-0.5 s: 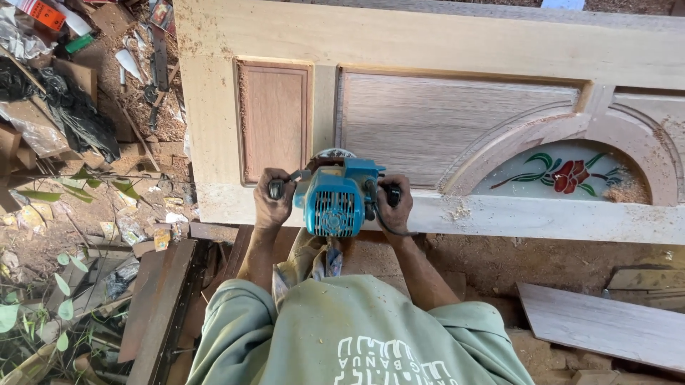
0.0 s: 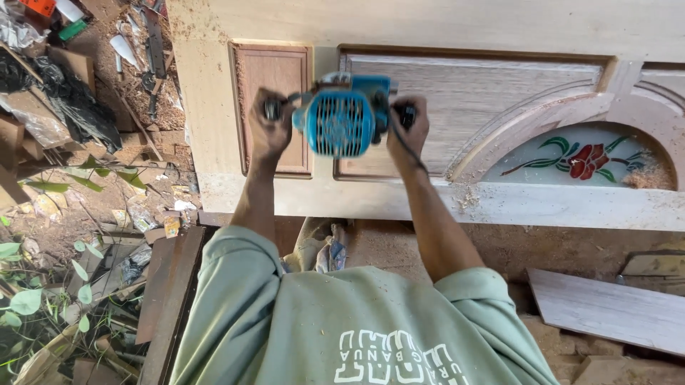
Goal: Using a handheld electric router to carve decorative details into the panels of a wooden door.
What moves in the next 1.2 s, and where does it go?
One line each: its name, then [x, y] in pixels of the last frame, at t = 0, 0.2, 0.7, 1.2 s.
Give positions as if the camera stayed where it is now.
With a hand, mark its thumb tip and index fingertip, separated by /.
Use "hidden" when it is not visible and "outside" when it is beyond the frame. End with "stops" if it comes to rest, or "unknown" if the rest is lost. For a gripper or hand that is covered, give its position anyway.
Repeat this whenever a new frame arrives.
blue electric router: [340, 120] [345, 105] [329, 202] [316, 180]
left hand: [292, 106]/[286, 103] [292, 86]/[285, 87] [276, 187]/[275, 185] [269, 173]/[267, 174]
right hand: [388, 107]/[393, 102] [396, 98]/[409, 90] [375, 208]/[384, 185] [366, 194]/[370, 171]

